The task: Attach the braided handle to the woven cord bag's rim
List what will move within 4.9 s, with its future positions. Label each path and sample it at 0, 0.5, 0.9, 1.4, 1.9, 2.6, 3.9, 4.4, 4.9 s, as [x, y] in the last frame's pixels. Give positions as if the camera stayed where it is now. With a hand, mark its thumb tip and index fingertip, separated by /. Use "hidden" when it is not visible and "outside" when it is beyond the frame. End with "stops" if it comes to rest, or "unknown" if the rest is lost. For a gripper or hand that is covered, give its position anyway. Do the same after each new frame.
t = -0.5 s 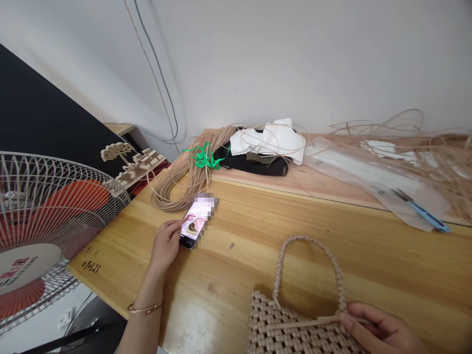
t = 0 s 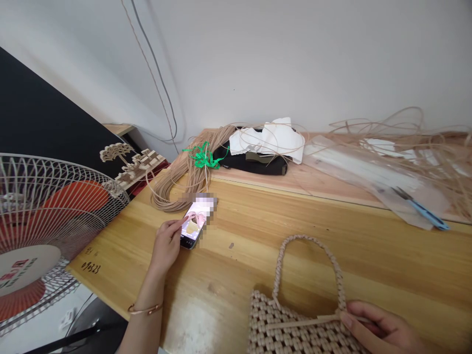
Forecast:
left hand: [181, 226]/[188, 218] [178, 224]/[181, 216] [250, 261]/[253, 258] [347, 340]/[344, 325] outside/[347, 332] [360, 352]/[340, 326] outside/[339, 331] [331, 334]/[329, 335] [343, 344]/[336, 341]

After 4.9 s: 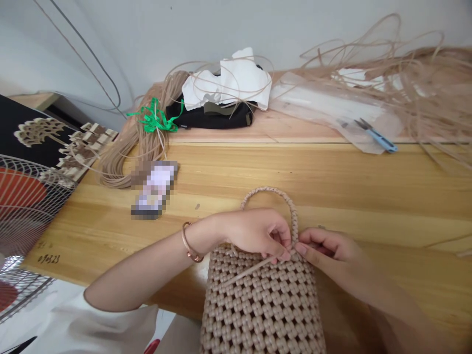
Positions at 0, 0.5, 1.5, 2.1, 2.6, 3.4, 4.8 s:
beige woven cord bag with braided handle: [263, 303] [264, 302] [258, 306] [255, 309] [255, 311] [254, 311] [258, 317]
left hand: [291, 262]/[284, 261] [289, 256]/[285, 257] [283, 268]/[281, 262] [281, 275]/[286, 259] [290, 285]/[286, 258] [287, 266]/[283, 265] [280, 267]/[283, 276]
right hand: [290, 249]/[292, 257] [290, 244]/[295, 256] [285, 255]/[291, 264] [287, 264]/[293, 273] [290, 258]/[293, 273] [287, 261]/[291, 272] [296, 268]/[296, 281]

